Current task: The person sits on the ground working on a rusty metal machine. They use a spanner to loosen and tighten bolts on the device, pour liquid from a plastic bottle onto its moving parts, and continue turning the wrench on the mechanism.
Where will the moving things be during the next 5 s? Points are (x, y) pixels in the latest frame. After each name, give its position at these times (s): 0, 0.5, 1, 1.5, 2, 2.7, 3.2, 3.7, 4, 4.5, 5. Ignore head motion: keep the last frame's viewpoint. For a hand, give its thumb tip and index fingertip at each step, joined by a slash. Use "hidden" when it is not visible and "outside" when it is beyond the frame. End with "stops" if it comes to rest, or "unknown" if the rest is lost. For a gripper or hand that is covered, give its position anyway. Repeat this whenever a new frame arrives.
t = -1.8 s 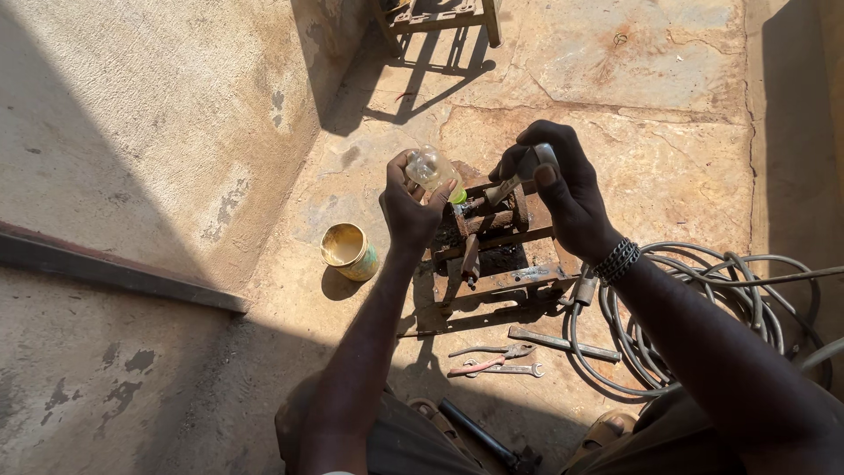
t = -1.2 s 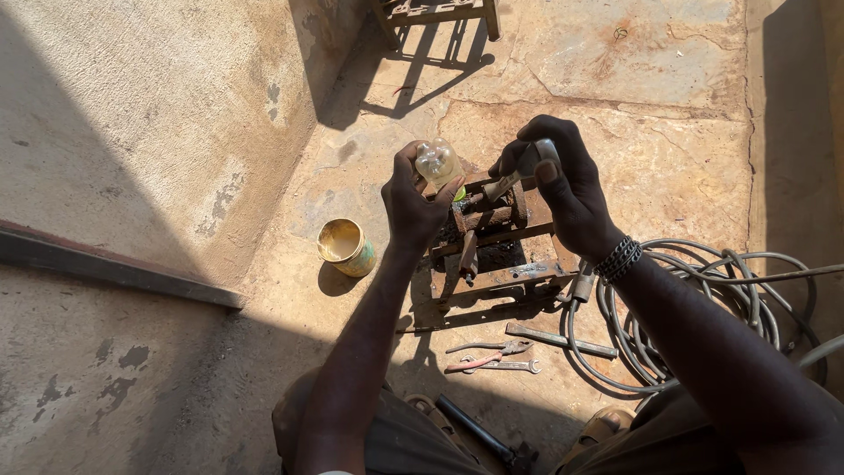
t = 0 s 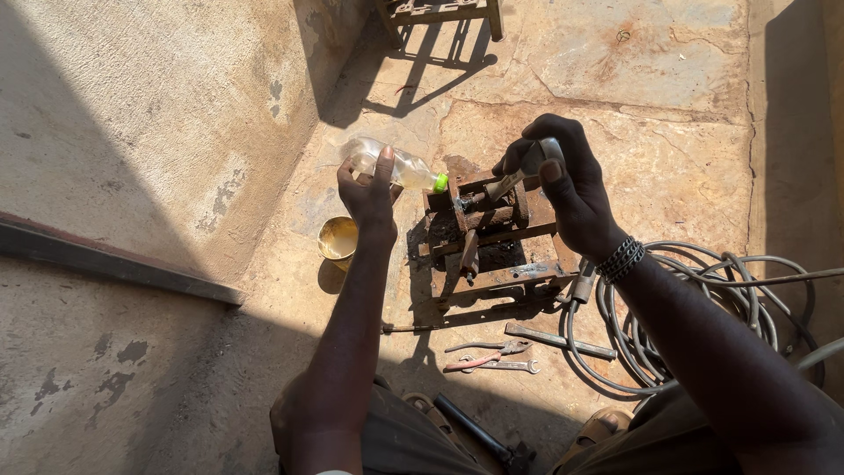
clear plastic bottle with green cap: (392, 166) (308, 289) (304, 311) (300, 338) (294, 369) stops
black smartphone: hidden hidden hidden hidden hidden outside (424, 404) (702, 281) outside outside hidden
left hand: (388, 150)/(362, 147) (327, 290)/(307, 273) (318, 356)/(313, 346) (315, 355)/(292, 338) (328, 465)/(319, 439) outside/(405, 467) (373, 349)/(390, 347) (392, 267)/(421, 257) (350, 258)/(377, 254) (375, 269)/(402, 264) (407, 200)/(414, 197)
right hand: (547, 166)/(527, 136) (556, 171)/(534, 139) (572, 174)/(549, 138) (562, 170)/(543, 134) (557, 153)/(536, 120) (562, 134)/(582, 72) (515, 361)/(477, 329) (798, 330)/(695, 271) outside outside outside

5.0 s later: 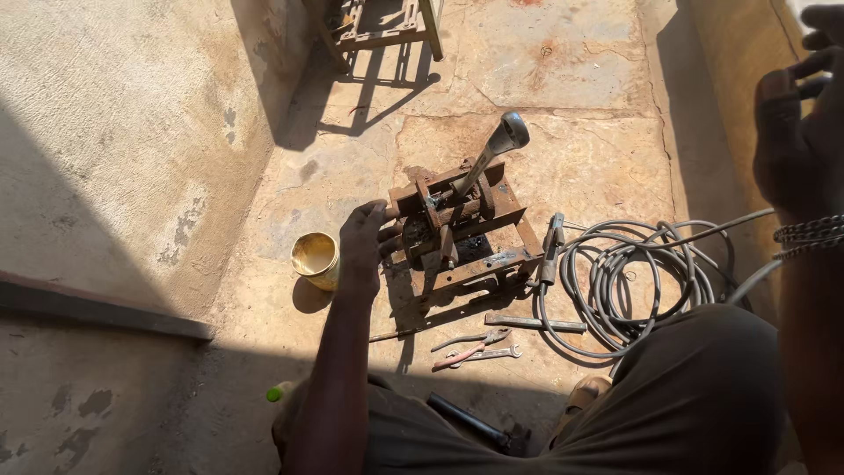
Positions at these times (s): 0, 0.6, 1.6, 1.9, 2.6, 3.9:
long steel ring spanner: (484, 161) (473, 170) (480, 186) (491, 207) (500, 248) (496, 251)
left hand: (378, 208)/(384, 206) (448, 235)/(454, 236) (440, 246)/(445, 243) (439, 248)/(445, 245) (439, 247)/(446, 244) (448, 226)/(447, 241)
right hand: (742, 97)/(772, 36) (482, 181)/(508, 183) (504, 203)/(484, 201) (510, 244)/(515, 243) (529, 309)/(510, 266) (511, 282)/(498, 265)

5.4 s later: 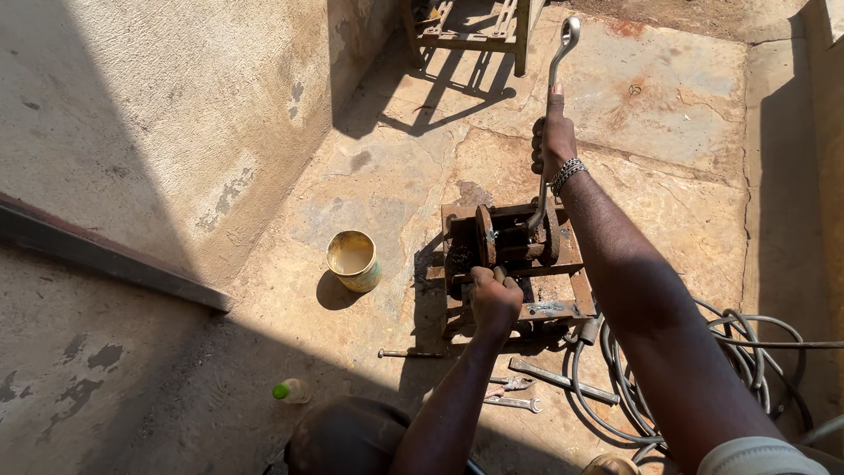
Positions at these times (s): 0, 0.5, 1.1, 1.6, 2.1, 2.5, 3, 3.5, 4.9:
long steel ring spanner: (549, 132) (541, 134) (543, 138) (550, 132) (525, 133) (522, 131) (541, 132) (540, 135) (590, 267)
right hand: (562, 76)/(548, 127) (553, 79)/(540, 128) (555, 88)/(542, 136) (568, 83)/(550, 130) (532, 99)/(527, 144) (527, 91)/(522, 139) (548, 102)/(534, 137) (556, 11)/(554, 22) (629, 319)/(637, 285)

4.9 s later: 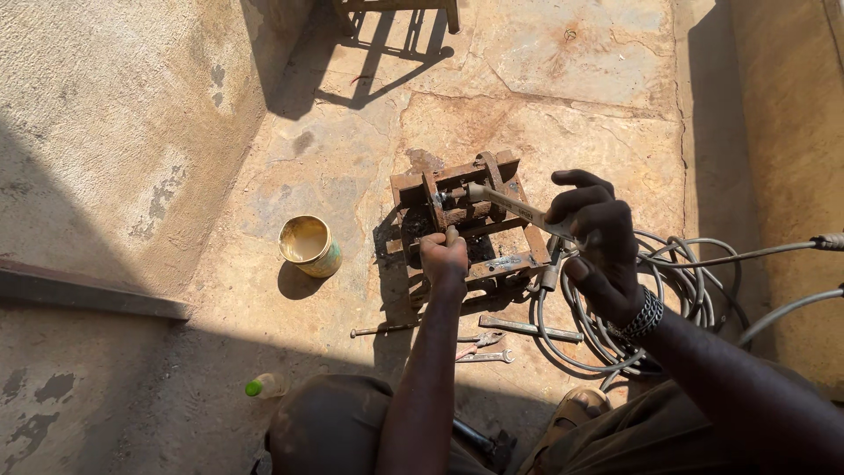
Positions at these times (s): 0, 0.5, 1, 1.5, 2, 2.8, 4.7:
long steel ring spanner: (531, 215) (520, 257) (517, 254) (500, 97) (489, 100) (489, 108) (509, 118)
left hand: (459, 232)/(447, 236) (455, 229)/(443, 234) (472, 244)/(434, 222) (465, 248)/(434, 229) (468, 253)/(448, 236) (468, 252)/(450, 241) (474, 262)/(446, 244)
right hand: (572, 259)/(576, 226) (559, 363)/(575, 347) (487, 267)/(500, 261) (523, 40)/(506, 86) (496, 34)/(487, 81) (461, 53)/(478, 81) outside/(555, 19)

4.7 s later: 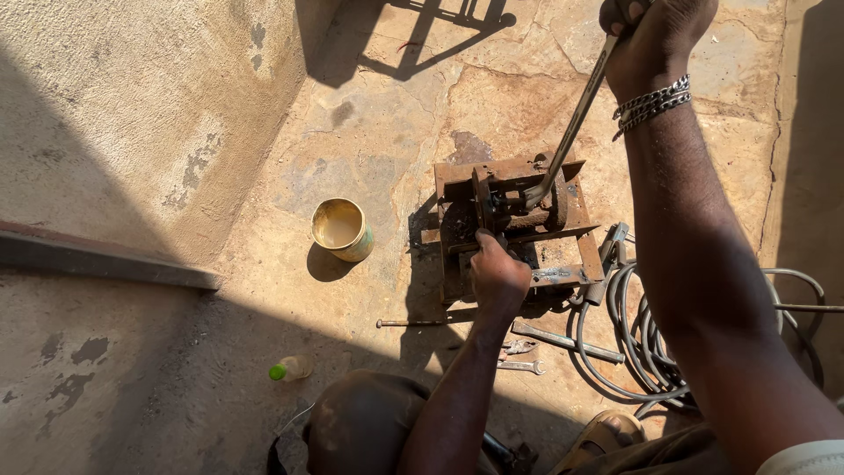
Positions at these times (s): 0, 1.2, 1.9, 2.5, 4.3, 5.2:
long steel ring spanner: (579, 112) (576, 257) (593, 245) (543, 84) (565, 93) (561, 266)
left hand: (512, 262)/(484, 239) (500, 238)/(472, 217) (501, 246)/(472, 223) (509, 253)/(482, 231) (498, 252)/(479, 240) (498, 243)/(478, 224)
right hand: outside (629, 365)/(623, 347) (566, 232)/(575, 248) (524, 26)/(540, 64) outside (606, 401)/(597, 385)

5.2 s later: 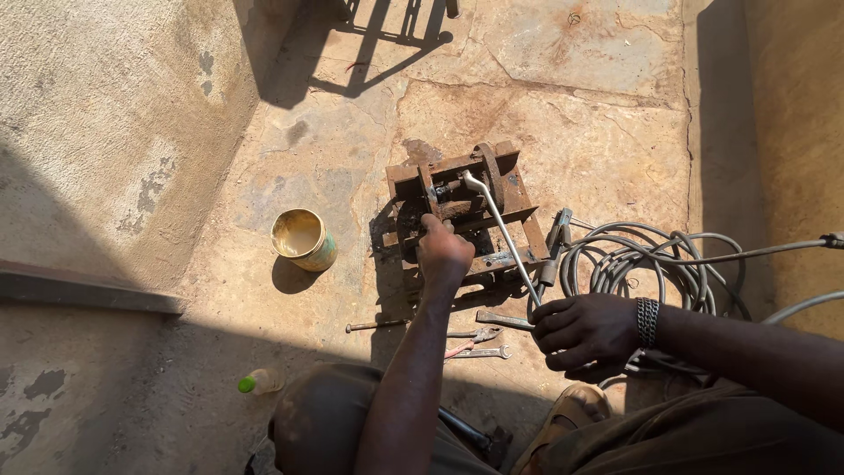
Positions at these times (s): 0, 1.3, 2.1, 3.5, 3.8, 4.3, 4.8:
long steel ring spanner: (512, 251) (494, 83) (477, 95) (464, 93) (464, 90) (460, 88) (507, 150)
left hand: (457, 240)/(436, 224) (462, 247)/(429, 225) (464, 256)/(430, 229) (453, 255)/(427, 232) (457, 257)/(428, 232) (457, 255)/(427, 230) (461, 249)/(436, 232)
right hand: (565, 370)/(556, 357) outside/(503, 47) outside/(465, 39) outside/(448, 45) outside/(447, 46) (431, 6)/(436, 50) (495, 147)/(495, 165)

